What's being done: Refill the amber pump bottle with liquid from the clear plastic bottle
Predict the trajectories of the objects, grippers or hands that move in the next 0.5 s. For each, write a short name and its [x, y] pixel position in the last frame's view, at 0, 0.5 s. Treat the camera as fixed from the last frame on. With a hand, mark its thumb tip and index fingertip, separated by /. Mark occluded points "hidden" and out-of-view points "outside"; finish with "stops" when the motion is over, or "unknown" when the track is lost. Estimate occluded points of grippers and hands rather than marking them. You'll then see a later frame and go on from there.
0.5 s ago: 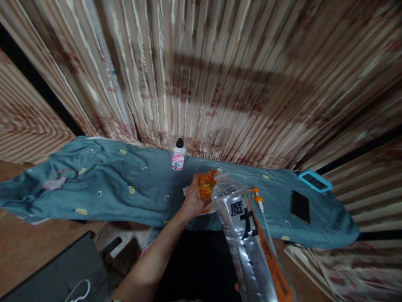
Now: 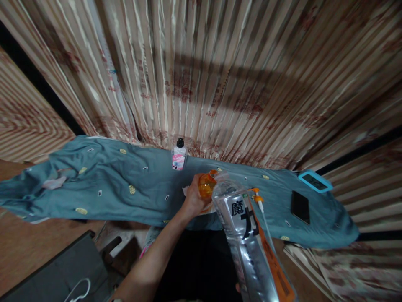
right hand: [273, 266]/[264, 247] [267, 253]/[261, 240]

